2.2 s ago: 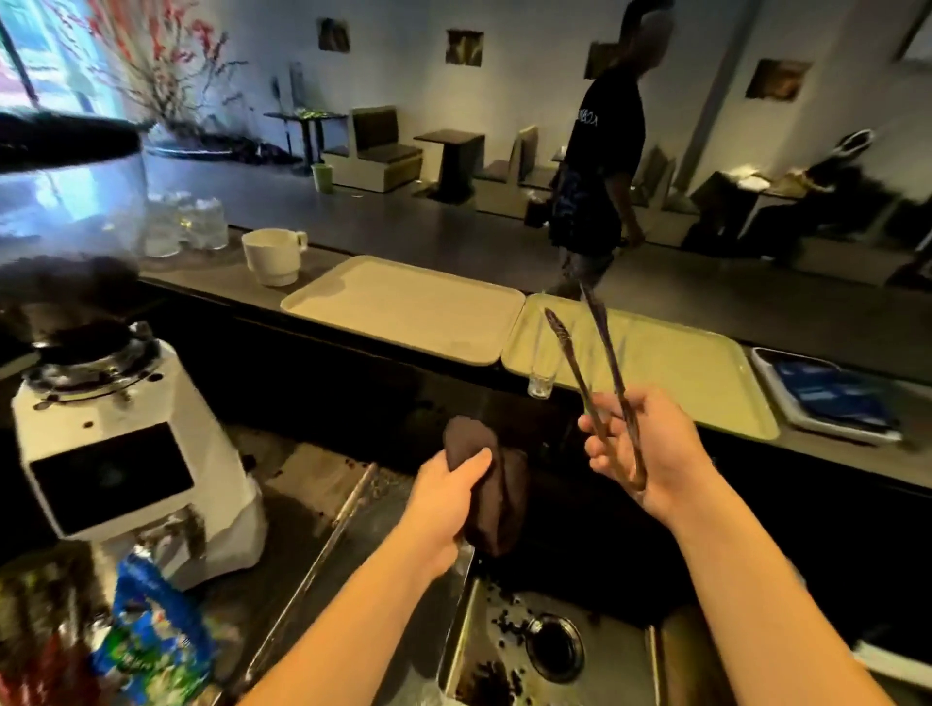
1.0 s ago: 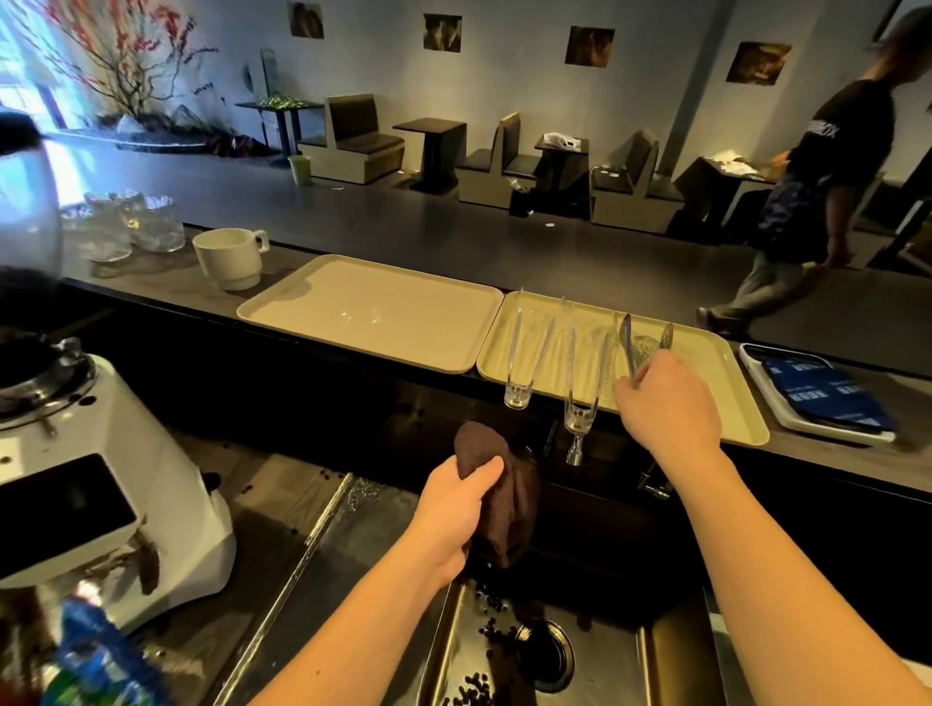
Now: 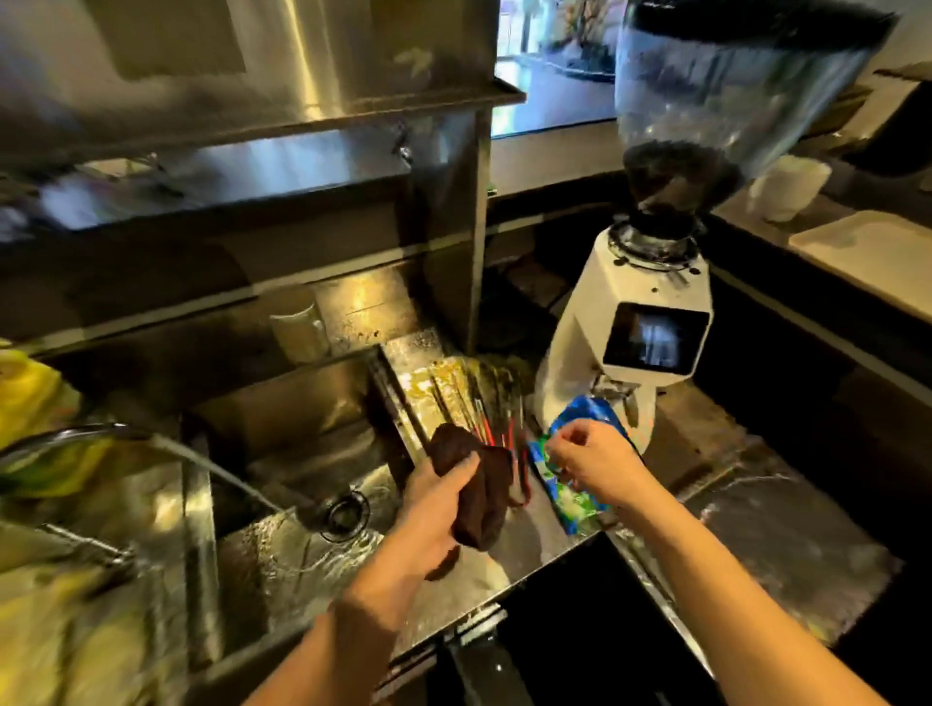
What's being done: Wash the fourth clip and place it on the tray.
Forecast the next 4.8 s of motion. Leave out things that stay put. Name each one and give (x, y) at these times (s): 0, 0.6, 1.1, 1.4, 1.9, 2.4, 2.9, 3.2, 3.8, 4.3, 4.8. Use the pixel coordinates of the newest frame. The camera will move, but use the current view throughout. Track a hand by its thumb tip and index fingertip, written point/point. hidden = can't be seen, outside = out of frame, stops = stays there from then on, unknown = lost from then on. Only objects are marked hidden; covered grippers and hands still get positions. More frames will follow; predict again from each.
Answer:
dark brown cloth: (475, 485) (424, 480) (399, 460) (312, 492) (197, 505) (208, 490) (226, 492) (232, 494) (214, 491) (245, 489) (255, 491)
long red-handled tongs: (502, 429) (494, 413) (494, 387) (380, 416) (229, 499) (244, 489) (247, 480) (277, 453) (264, 496) (251, 476) (252, 470)
left hand: (476, 463)/(480, 459) (418, 455)/(416, 457) (395, 437)/(397, 438) (293, 466)/(307, 470) (196, 478)/(205, 483) (214, 477)/(225, 467) (207, 475)/(226, 476) (197, 472)/(215, 473) (204, 472)/(209, 472) (236, 471)/(242, 469) (235, 475)/(244, 466)
right hand: (553, 449)/(556, 460) (479, 457)/(498, 441) (495, 405)/(517, 410) (391, 443)/(405, 439) (264, 549)/(250, 540) (278, 536)/(270, 524) (288, 525)/(286, 521) (303, 479)/(298, 458) (316, 537)/(293, 509) (310, 511)/(293, 503) (309, 505)/(290, 502)

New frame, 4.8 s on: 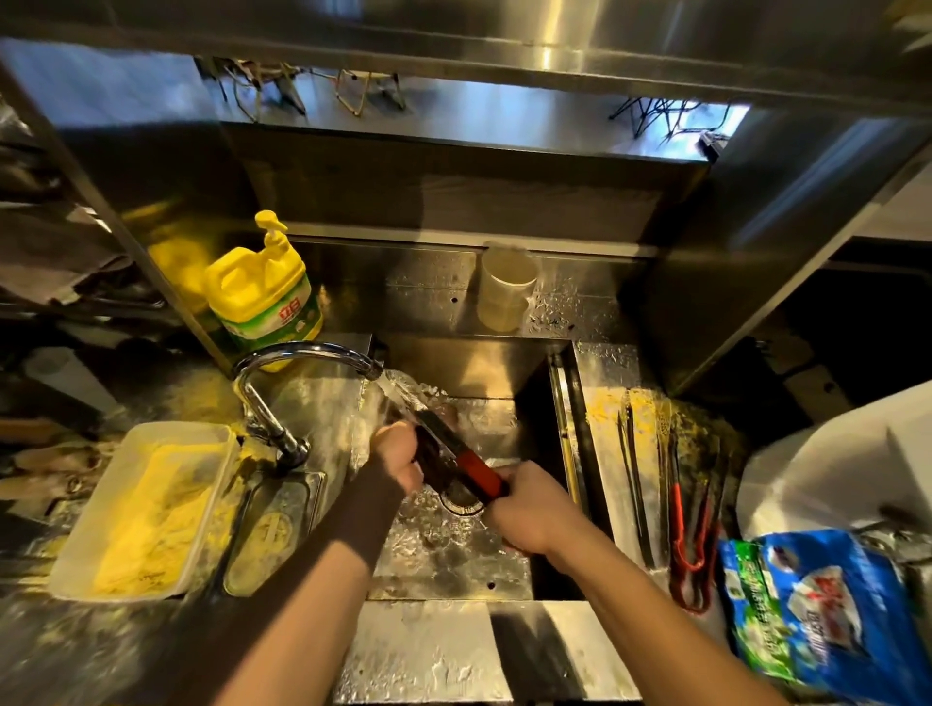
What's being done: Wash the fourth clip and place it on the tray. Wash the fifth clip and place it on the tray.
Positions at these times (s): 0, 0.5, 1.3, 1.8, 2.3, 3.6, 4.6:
dark brown cloth: (430, 456) (418, 483) (652, 516) outside hidden outside (656, 561)
long red-handled tongs: (459, 456) (523, 441) (823, 537) outside hidden hidden hidden
left hand: (417, 430)/(429, 427) (413, 451)/(412, 456) (672, 482)/(662, 477) outside unknown
right hand: (498, 518)/(477, 501) (565, 486)/(553, 442) (823, 622)/(801, 592) outside unknown

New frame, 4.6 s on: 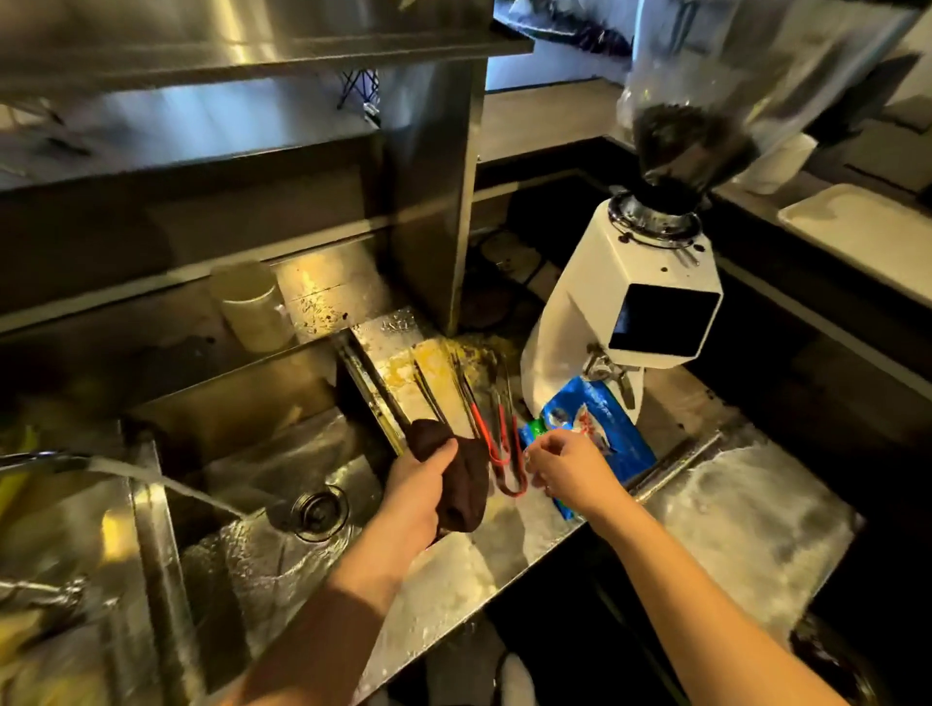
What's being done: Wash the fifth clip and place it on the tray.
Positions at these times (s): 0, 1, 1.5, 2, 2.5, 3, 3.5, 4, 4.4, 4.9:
dark brown cloth: (454, 475) (440, 465) (414, 453) (232, 521) (157, 526) (215, 505) (169, 514) (186, 506) (188, 507) (214, 503)
short red-handled tongs: (488, 418) (492, 399) (514, 364) (287, 455) (185, 513) (182, 476) (241, 471) (231, 491) (198, 499) (189, 482)
left hand: (455, 443)/(456, 442) (435, 437)/(427, 441) (412, 426)/(408, 432) (190, 505)/(220, 493) (146, 500)/(157, 497) (190, 482)/(207, 470) (154, 493)/(160, 496) (141, 496)/(164, 485) (169, 489)/(174, 485) (193, 475)/(208, 468)
right hand: (534, 458)/(530, 469) (493, 447)/(499, 426) (511, 384)/(525, 387) (307, 468)/(301, 482) (227, 553)/(222, 551) (233, 520)/(237, 518) (270, 490)/(284, 502) (266, 540)/(259, 515) (256, 542)/(233, 531) (248, 522)/(231, 520)

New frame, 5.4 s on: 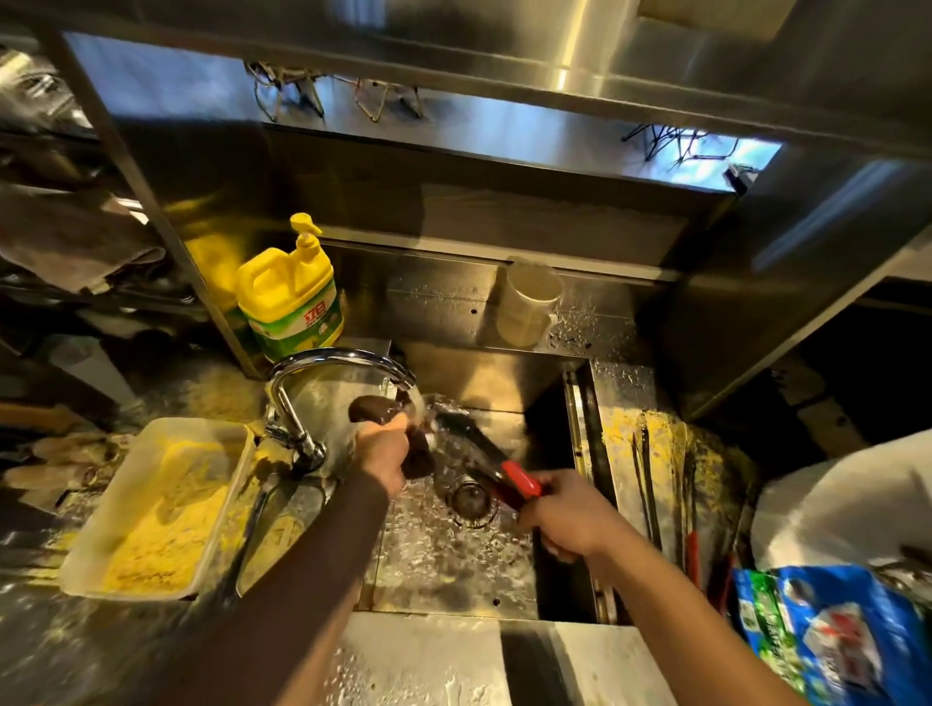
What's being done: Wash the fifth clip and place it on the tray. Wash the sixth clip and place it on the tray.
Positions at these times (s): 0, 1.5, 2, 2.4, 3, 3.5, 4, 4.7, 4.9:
dark brown cloth: (399, 434) outside outside outside outside (732, 611) (618, 545) (540, 498) (464, 485)
short red-handled tongs: (502, 469) outside hidden outside hidden hidden hidden hidden hidden
steel tongs with perforated tips: (660, 488) (660, 488) (660, 488) (660, 488) (660, 488) (660, 488) (667, 511) (631, 467) (549, 477)
left hand: (411, 417)/(405, 418) outside outside outside outside (741, 586)/(747, 580) (623, 519)/(616, 512) (540, 468)/(526, 468) (448, 447)/(463, 452)
right hand: (518, 525)/(509, 508) outside outside outside outside (872, 659)/(889, 687) (675, 552)/(679, 551) (642, 498)/(650, 517) (574, 530)/(571, 513)

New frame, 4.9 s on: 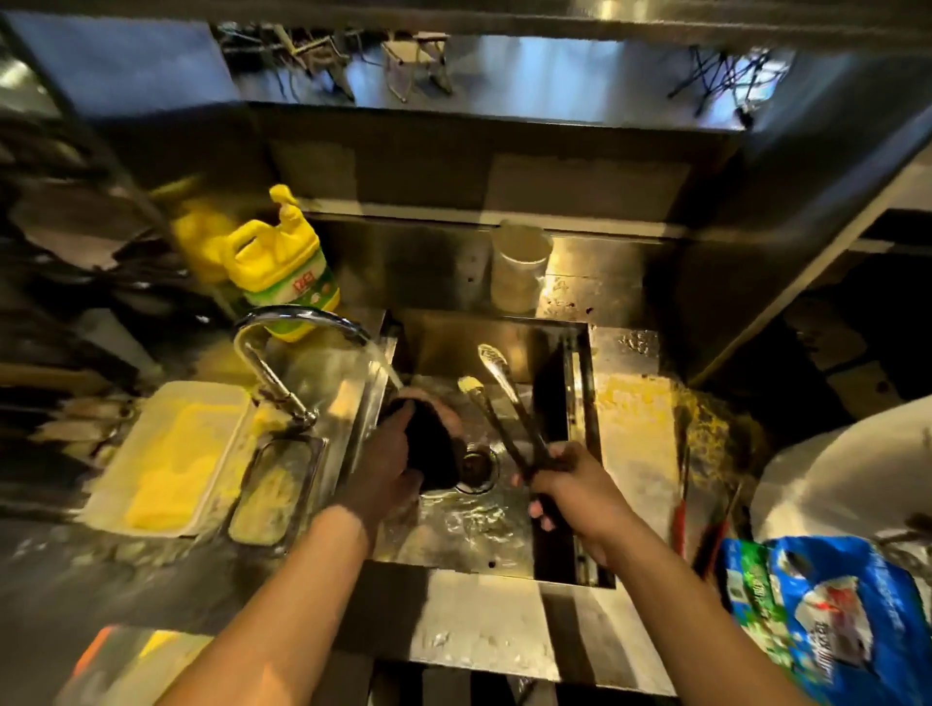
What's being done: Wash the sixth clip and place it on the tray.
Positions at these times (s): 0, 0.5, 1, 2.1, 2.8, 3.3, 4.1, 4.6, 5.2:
dark brown cloth: (428, 443) (372, 411) (418, 424) (405, 414) (394, 398) (396, 397) (410, 444) (513, 442) outside
steel tongs with perforated tips: (515, 437) (414, 434) (432, 413) (448, 404) (430, 427) (426, 422) (489, 422) (590, 457) outside
left hand: (411, 405)/(431, 411) (379, 387)/(381, 394) (414, 397)/(421, 394) (388, 389)/(400, 394) (403, 396)/(418, 393) (405, 392)/(419, 388) (415, 418)/(415, 420) (529, 417)/(529, 412) outside
right hand: (526, 485)/(525, 468) (426, 489)/(419, 483) (441, 469)/(434, 465) (458, 460)/(469, 425) (451, 479)/(445, 475) (449, 475)/(444, 475) (525, 465)/(526, 417) (590, 506)/(589, 505) outside

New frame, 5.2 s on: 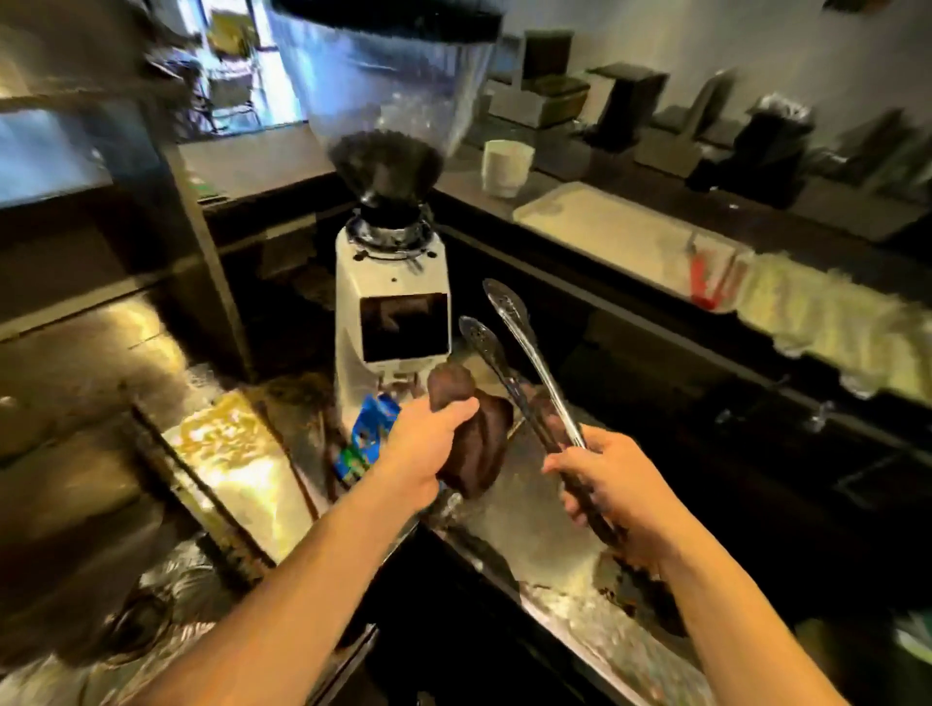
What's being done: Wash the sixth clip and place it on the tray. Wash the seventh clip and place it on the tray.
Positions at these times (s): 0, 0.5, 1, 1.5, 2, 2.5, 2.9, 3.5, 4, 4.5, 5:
dark brown cloth: (472, 429) (582, 371) (573, 357) (549, 357) (467, 400) (266, 508) (248, 517) (206, 523) outside outside outside
steel tongs with perforated tips: (545, 408) (698, 279) (659, 241) (656, 232) (637, 236) hidden hidden hidden hidden hidden hidden
long red-handled tongs: (312, 473) (312, 473) (312, 473) (312, 473) (312, 473) (312, 473) (312, 473) (302, 452) (92, 527) outside outside
left hand: (472, 406)/(476, 405) (590, 345)/(582, 341) (581, 333)/(576, 330) (557, 333)/(550, 329) (468, 377)/(472, 377) (270, 486)/(274, 481) (249, 498)/(249, 494) (179, 508)/(191, 511) outside outside outside
right hand: (539, 465)/(536, 446) (684, 308)/(661, 316) (634, 267)/(644, 275) (635, 235)/(662, 234) (511, 335)/(523, 347) (328, 459)/(335, 469) (309, 484)/(324, 473) (297, 489)/(312, 478) (115, 574)/(119, 549) outside outside

